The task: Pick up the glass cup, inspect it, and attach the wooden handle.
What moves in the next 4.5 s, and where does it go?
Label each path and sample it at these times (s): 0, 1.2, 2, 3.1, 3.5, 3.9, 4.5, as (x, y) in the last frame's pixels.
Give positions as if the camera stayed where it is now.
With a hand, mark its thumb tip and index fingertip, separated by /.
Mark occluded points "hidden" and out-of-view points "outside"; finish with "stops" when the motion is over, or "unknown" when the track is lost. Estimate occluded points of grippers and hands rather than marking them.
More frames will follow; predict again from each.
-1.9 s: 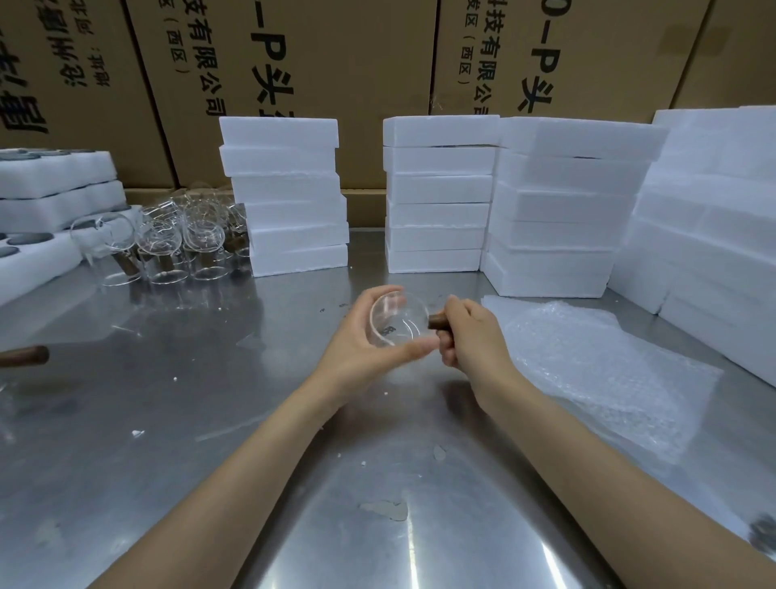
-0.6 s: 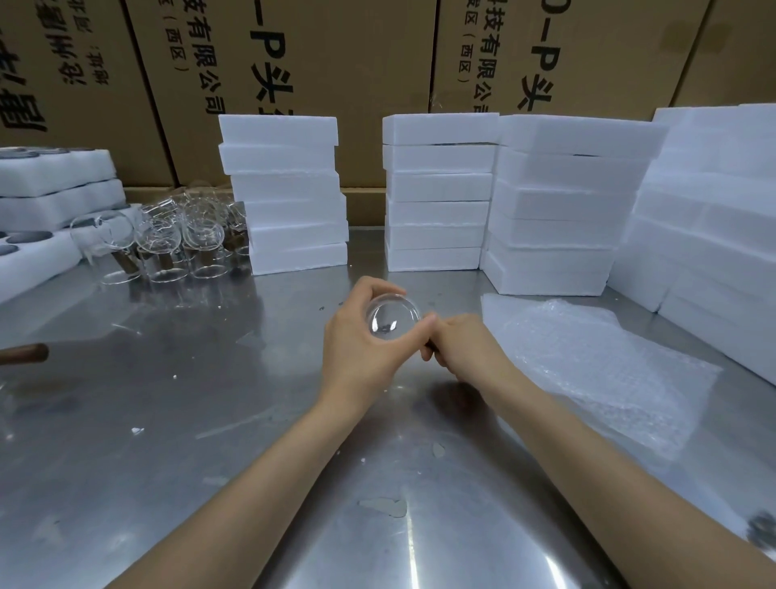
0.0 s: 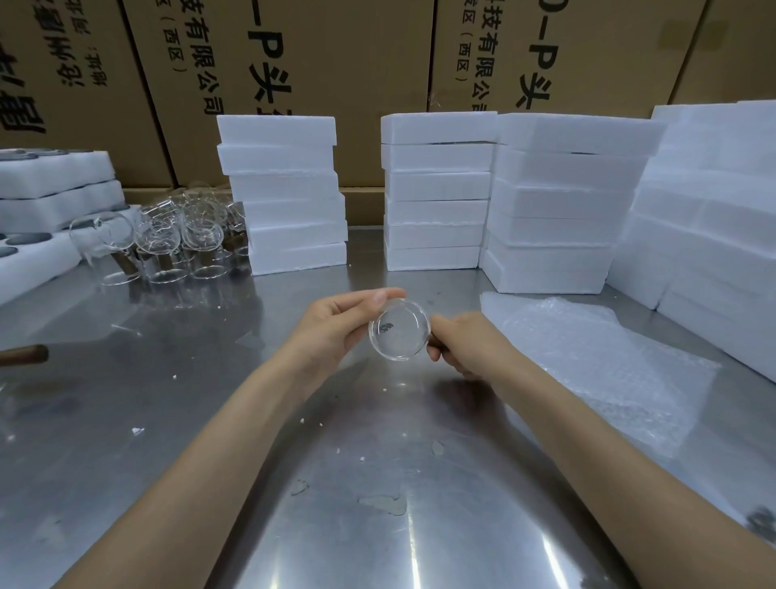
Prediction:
glass cup with wooden handle: (399, 329) (391, 325) (379, 313) (396, 313) (373, 301) (396, 300) (393, 299)
left hand: (386, 300)/(402, 298) (411, 297)/(395, 301) (383, 286)/(391, 308) (414, 316)/(401, 287) (391, 298)/(369, 273) (420, 348)/(372, 252) (403, 322)/(388, 256)
right hand: (430, 327)/(437, 357) (424, 323)/(425, 361) (405, 303)/(413, 304) (439, 330)/(458, 343) (419, 278)/(413, 292) (435, 286)/(429, 298) (422, 276)/(439, 277)

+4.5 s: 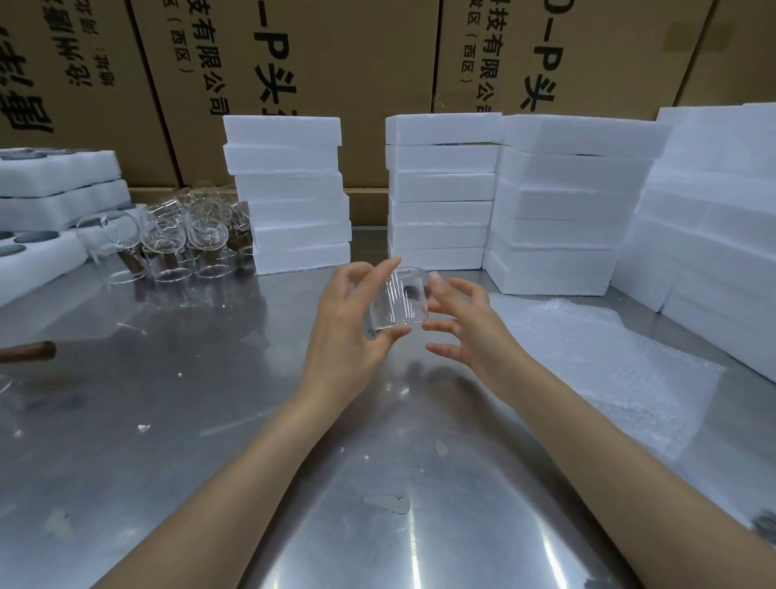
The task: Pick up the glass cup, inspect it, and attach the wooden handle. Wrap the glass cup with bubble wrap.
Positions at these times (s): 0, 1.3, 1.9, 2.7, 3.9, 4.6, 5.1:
glass cup with wooden handle: (398, 299) (412, 293) (402, 295) (411, 295) (409, 339) stops
bubble wrap sheet: (612, 367) (612, 367) (612, 367) (612, 367) (619, 370) (583, 284) (437, 259)
left hand: (407, 322)/(393, 256) (419, 321)/(378, 236) (407, 317)/(384, 261) (408, 295)/(393, 273) (405, 308)/(381, 283) (390, 297)/(380, 278) (384, 276)/(387, 265)
right hand: (426, 277)/(443, 277) (411, 292)/(417, 300) (415, 280)/(401, 296) (409, 299)/(395, 302) (510, 293)/(516, 285) (537, 235)/(543, 254) (427, 267)/(425, 260)

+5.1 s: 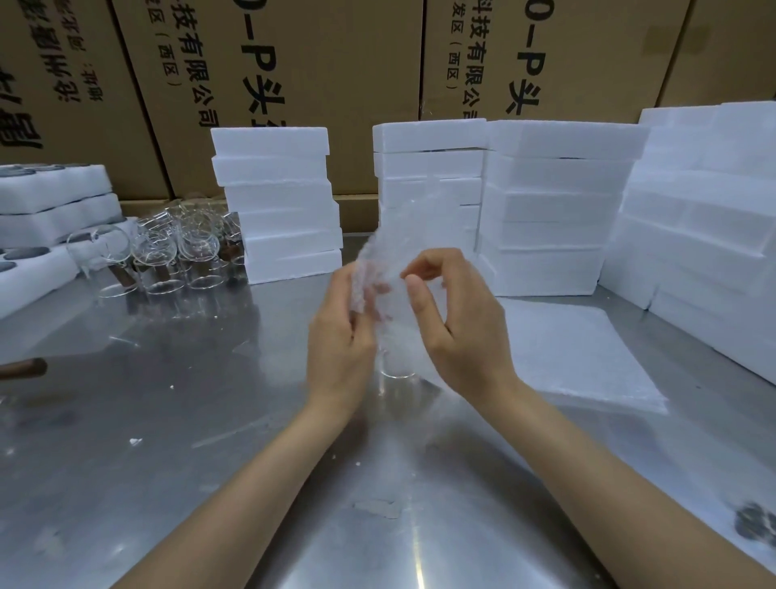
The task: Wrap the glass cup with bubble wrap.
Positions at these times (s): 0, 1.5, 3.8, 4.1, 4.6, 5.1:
glass cup with wooden handle: (396, 349) (396, 349) (388, 305) (390, 302) (403, 312) (412, 320)
bubble wrap sheet: (412, 267) (344, 311) (433, 332) (433, 329) (448, 328) (449, 332)
left hand: (371, 283)/(374, 272) (296, 272)/(301, 263) (387, 324)/(379, 274) (396, 346)/(388, 302) (388, 337)/(391, 263) (415, 359)/(402, 287)
right hand: (411, 273)/(410, 266) (455, 282)/(454, 307) (424, 305)/(414, 307) (424, 303)/(422, 308) (443, 307)/(443, 299) (449, 311)/(444, 312)

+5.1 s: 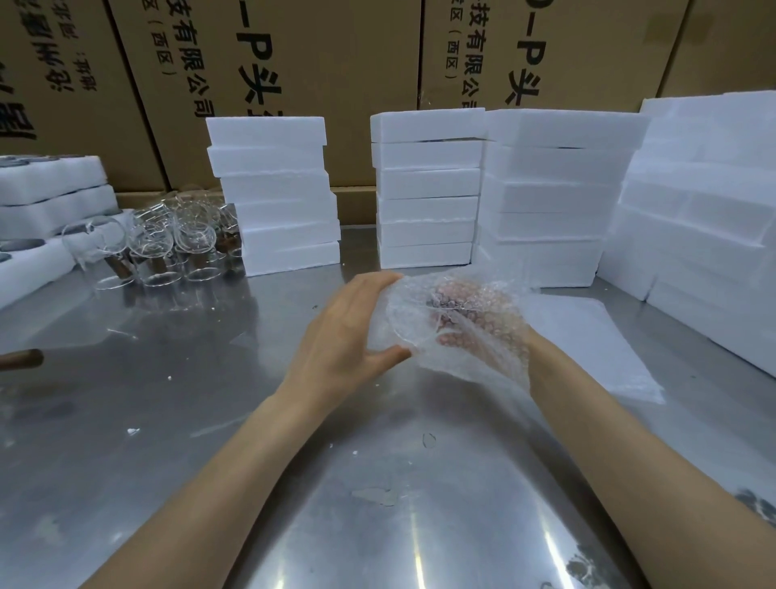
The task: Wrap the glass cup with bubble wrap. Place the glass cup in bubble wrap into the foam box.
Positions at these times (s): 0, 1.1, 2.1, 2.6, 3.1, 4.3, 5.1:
glass cup with wooden handle: (410, 311) (390, 320) (388, 342) (393, 346) (393, 349) (401, 347) (389, 361)
bubble wrap sheet: (446, 322) (412, 300) (387, 309) (393, 325) (396, 345) (407, 344) (389, 361)
left hand: (412, 350)/(399, 277) (405, 345)/(395, 307) (413, 334)/(395, 289) (420, 343)/(406, 311) (404, 330)/(374, 305) (432, 354)/(403, 356) (409, 357)/(388, 356)
right hand: (447, 302)/(442, 303) (435, 273)/(430, 280) (404, 300)/(392, 301) (412, 289)/(404, 268) (404, 326)/(431, 347) (444, 309)/(407, 305) (397, 336)/(395, 362)

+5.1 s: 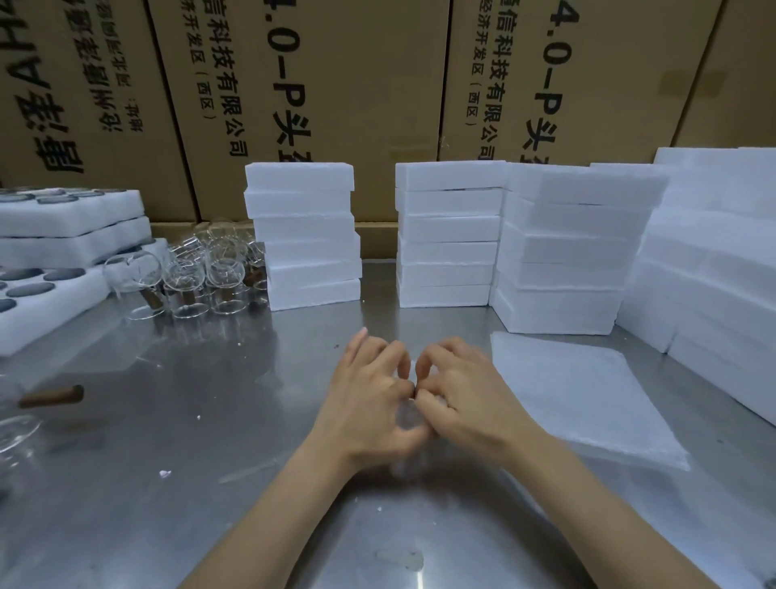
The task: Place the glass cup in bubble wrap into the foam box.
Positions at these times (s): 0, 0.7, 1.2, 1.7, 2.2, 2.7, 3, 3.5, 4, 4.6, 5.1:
glass cup with wooden handle: (410, 407) (427, 409) (427, 409) (427, 409) (427, 409) (427, 409) (427, 409) (434, 418) (437, 362) (371, 356) (373, 359)
bubble wrap sheet: (410, 407) (428, 410) (428, 410) (428, 410) (428, 410) (428, 410) (428, 410) (434, 417) (435, 364) (371, 353) (373, 357)
white foam box lid: (299, 176) (299, 176) (298, 175) (336, 198) (395, 325) (413, 347) (413, 350) (371, 312) (289, 275) (303, 279) (309, 281)
white foam box base: (299, 203) (299, 203) (303, 200) (330, 232) (391, 369) (396, 399) stops
left hand: (433, 410)/(411, 405) (246, 177)/(222, 178) (256, 166)/(260, 184) (292, 212)/(282, 201) (346, 347)/(334, 345) (352, 352)/(337, 387) (369, 373)/(324, 316) (343, 348)/(326, 318) (265, 313)/(288, 305) (282, 318)/(304, 311) (288, 321)/(304, 308)
right hand: (423, 389)/(417, 412) (374, 189)/(368, 199) (344, 170)/(341, 181) (392, 216)/(391, 219) (462, 328)/(454, 331) (478, 347)/(485, 362) (501, 330)/(504, 371) (469, 406)/(472, 422) (480, 351)/(473, 364) (402, 340)/(406, 354) (405, 343)/(424, 363)

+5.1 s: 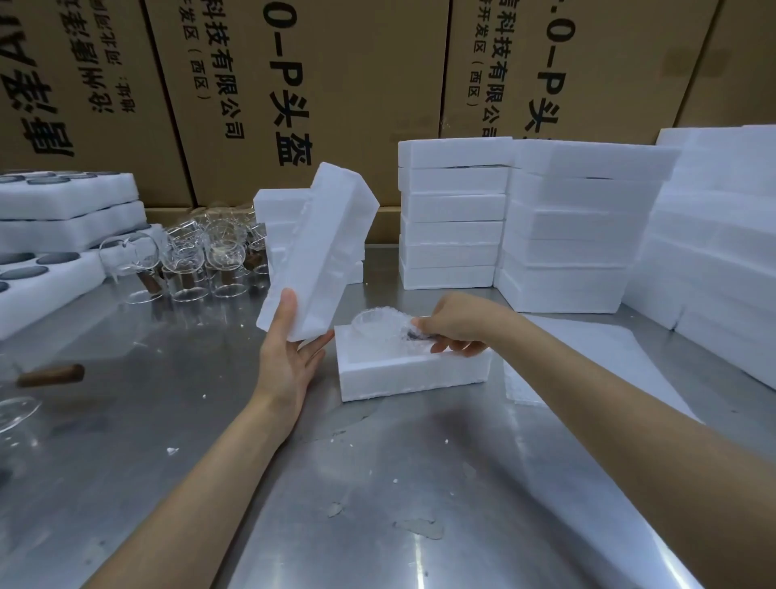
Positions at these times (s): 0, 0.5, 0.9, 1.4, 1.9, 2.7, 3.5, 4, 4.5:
white foam box lid: (318, 253) (411, 287) (408, 313) (406, 320) (407, 320) (404, 320) (445, 276) (456, 268) (456, 268)
white foam box base: (412, 363) (412, 363) (412, 363) (412, 363) (416, 375) (421, 372) (455, 305) (465, 294) (465, 294)
left hand: (297, 294)/(311, 284) (381, 329)/(340, 280) (379, 339)/(343, 285) (370, 345)/(341, 290) (377, 353)/(344, 289) (354, 318)/(351, 299) (428, 308)/(396, 256) (447, 311)/(421, 259) (443, 315)/(400, 265)
right hand: (414, 320)/(434, 340) (506, 261)/(476, 265) (474, 287)/(467, 307) (472, 309)/(469, 329) (469, 313)/(471, 319) (449, 312)/(447, 305) (483, 268)/(491, 275) (505, 277)/(504, 273) (506, 282)/(505, 270)

